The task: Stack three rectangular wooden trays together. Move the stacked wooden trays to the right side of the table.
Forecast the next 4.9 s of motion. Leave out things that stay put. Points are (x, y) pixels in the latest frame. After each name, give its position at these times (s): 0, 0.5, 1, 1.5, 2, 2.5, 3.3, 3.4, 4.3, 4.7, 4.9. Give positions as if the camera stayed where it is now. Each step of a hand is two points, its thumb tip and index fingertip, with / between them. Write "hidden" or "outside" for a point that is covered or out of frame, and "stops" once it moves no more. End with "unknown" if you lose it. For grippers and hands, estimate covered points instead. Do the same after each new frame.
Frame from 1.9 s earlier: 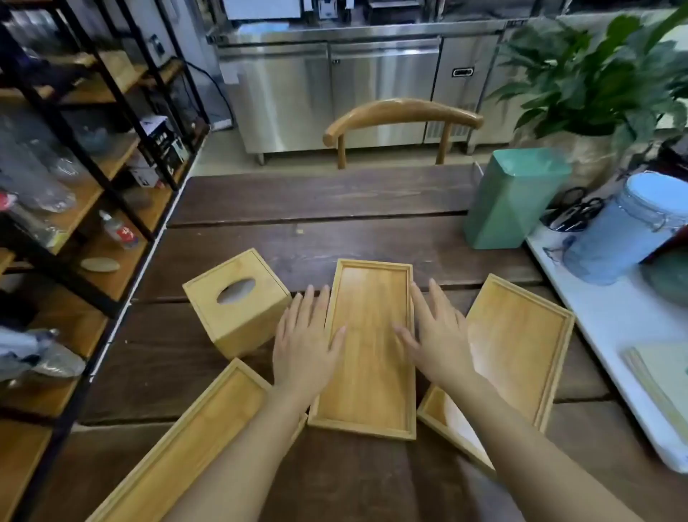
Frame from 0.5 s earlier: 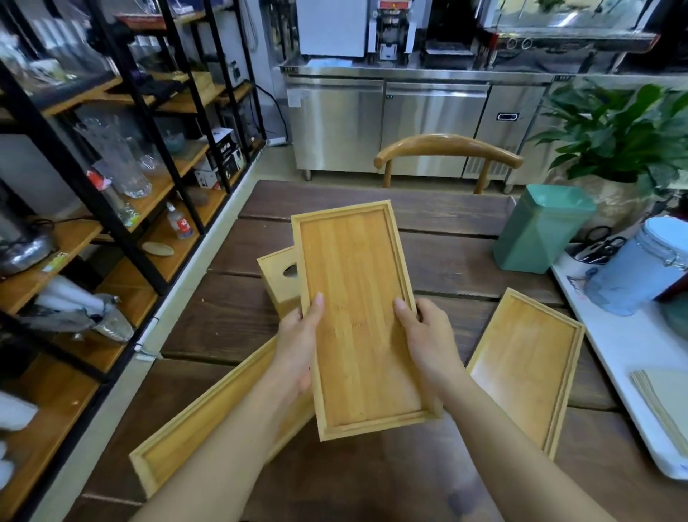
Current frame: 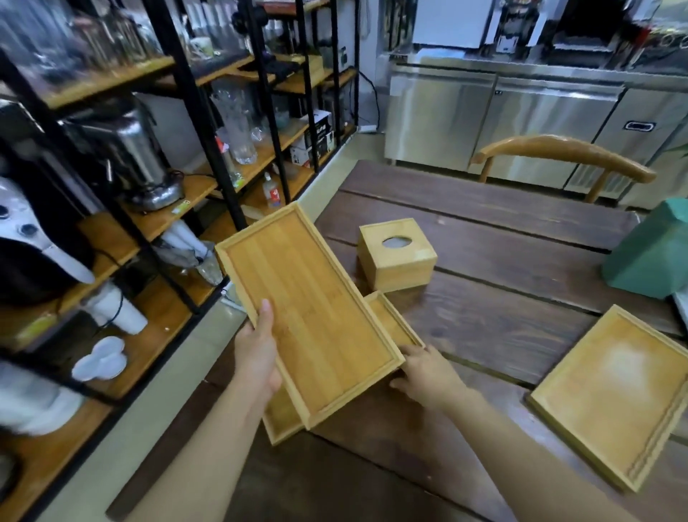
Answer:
rectangular wooden tray: (306, 310) (289, 359) (282, 391) (304, 442) (323, 449) (349, 446) (618, 358) (650, 353) (642, 365) (637, 365) (633, 365)
rectangular wooden tray: (382, 328) (385, 375) (355, 458) (389, 488) (349, 461) (357, 466) (518, 446) (541, 439) (536, 446) (529, 447) (524, 446)
rectangular wooden tray: (613, 390) (613, 390) (613, 390) (613, 390) (613, 390) (613, 390) (613, 390) (613, 390) (613, 390) (613, 390) (563, 443)
left hand: (270, 299)/(273, 311) (255, 357)/(259, 371) (247, 391)/(250, 407) (258, 437)/(256, 435) (279, 450)/(256, 433) (312, 428)/(282, 407) (565, 348)/(562, 329) (591, 346)/(595, 324) (596, 352)/(602, 338) (594, 357)/(599, 335) (579, 356)/(593, 333)
right hand: (390, 378)/(380, 350) (380, 431)/(391, 405) outside (352, 408)/(370, 380) (347, 418)/(356, 381) (384, 426)/(375, 401) (656, 383)/(659, 361) (687, 381)/outside (670, 394)/(682, 381) (665, 399)/(681, 384) (664, 401)/(679, 385)

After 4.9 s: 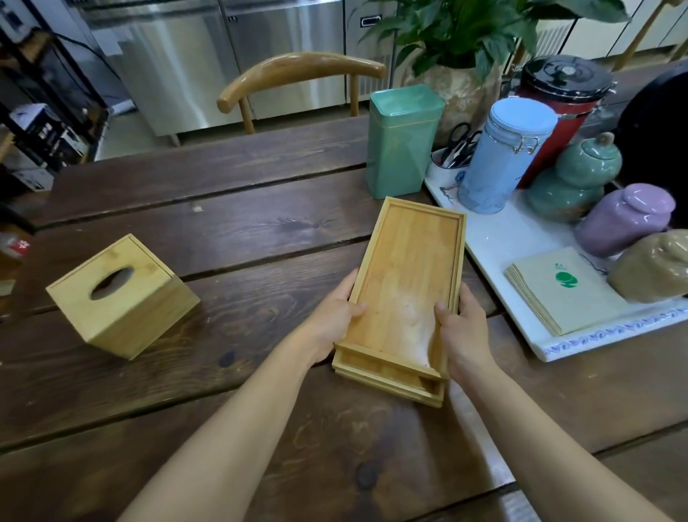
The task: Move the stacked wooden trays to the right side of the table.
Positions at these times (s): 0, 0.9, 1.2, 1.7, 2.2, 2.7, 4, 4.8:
rectangular wooden tray: (406, 282) (410, 286) (428, 263) (441, 256) stops
rectangular wooden tray: (389, 375) (410, 376) (445, 345) (441, 334) (431, 331) (422, 335) hidden hidden
rectangular wooden tray: (389, 389) (404, 382) (442, 354) (443, 346) (436, 322) (436, 322) hidden hidden
left hand: (363, 302)/(369, 267) (378, 317)/(371, 289) (407, 299)/(387, 269) (407, 239)/(385, 224) (406, 231)/(380, 217) (397, 197)/(375, 195) (409, 213)/(377, 211) (403, 222)/(373, 213)
right hand: (439, 301)/(445, 276) (443, 318)/(443, 293) (464, 288)/(455, 263) (477, 270)/(467, 256) (471, 239)/(467, 246) (472, 238)/(469, 241) (468, 239)/(462, 250) (469, 242)/(463, 254)

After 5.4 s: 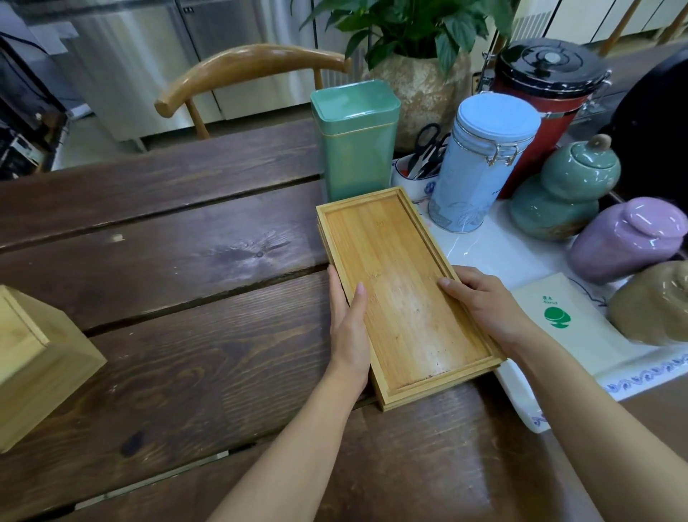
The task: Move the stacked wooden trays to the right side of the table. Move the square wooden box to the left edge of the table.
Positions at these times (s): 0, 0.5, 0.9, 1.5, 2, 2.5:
rectangular wooden tray: (405, 288) (379, 278) (379, 278) (379, 278) hidden hidden
square wooden tissue box: (38, 361) (38, 361) (71, 344) (101, 342) outside outside
left hand: (366, 279)/(336, 259) (236, 316)/(236, 289) outside outside outside unknown
right hand: (441, 276)/(435, 288) (400, 239)/(402, 226) (98, 299)/(129, 275) outside/(9, 372) outside unknown

